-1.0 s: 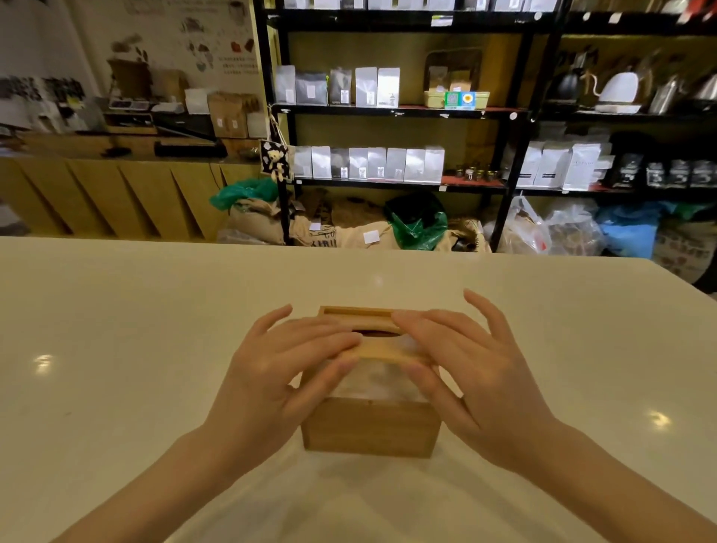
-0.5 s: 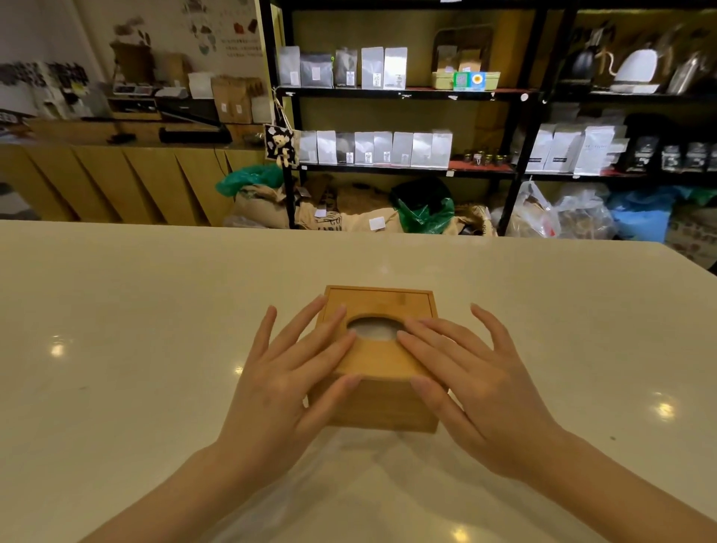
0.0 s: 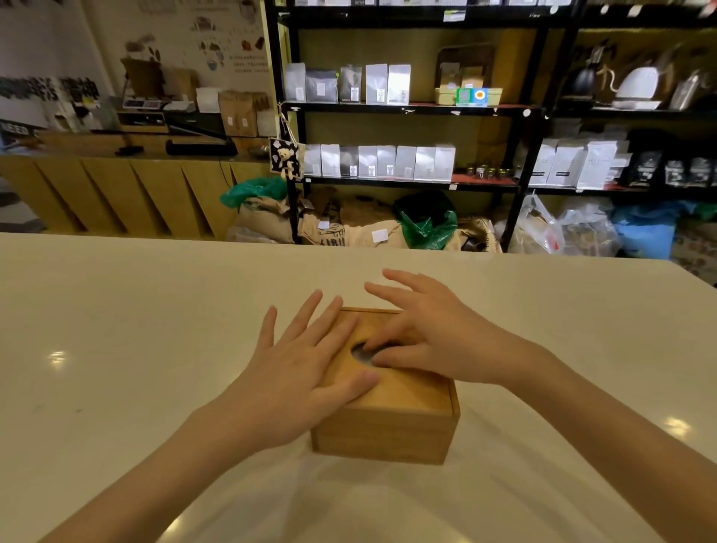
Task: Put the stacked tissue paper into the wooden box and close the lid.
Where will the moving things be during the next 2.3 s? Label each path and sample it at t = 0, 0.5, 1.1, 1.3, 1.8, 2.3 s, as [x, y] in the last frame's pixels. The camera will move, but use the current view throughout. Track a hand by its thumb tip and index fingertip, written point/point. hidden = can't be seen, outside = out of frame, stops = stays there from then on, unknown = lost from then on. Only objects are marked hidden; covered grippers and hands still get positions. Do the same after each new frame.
white tissue sheet: [366, 356] [369, 353] [371, 353] [377, 353] [374, 333] [370, 321]
left hand: [373, 367]/[363, 296] [376, 366]/[364, 294] [377, 369]/[364, 296] [379, 370]/[366, 297] [390, 372]/[380, 308] [355, 292]/[367, 283]
right hand: [360, 350]/[345, 344] [358, 361]/[356, 365] [361, 353]/[360, 362] [366, 340]/[364, 350] [370, 304]/[355, 312] [372, 360]/[402, 358]

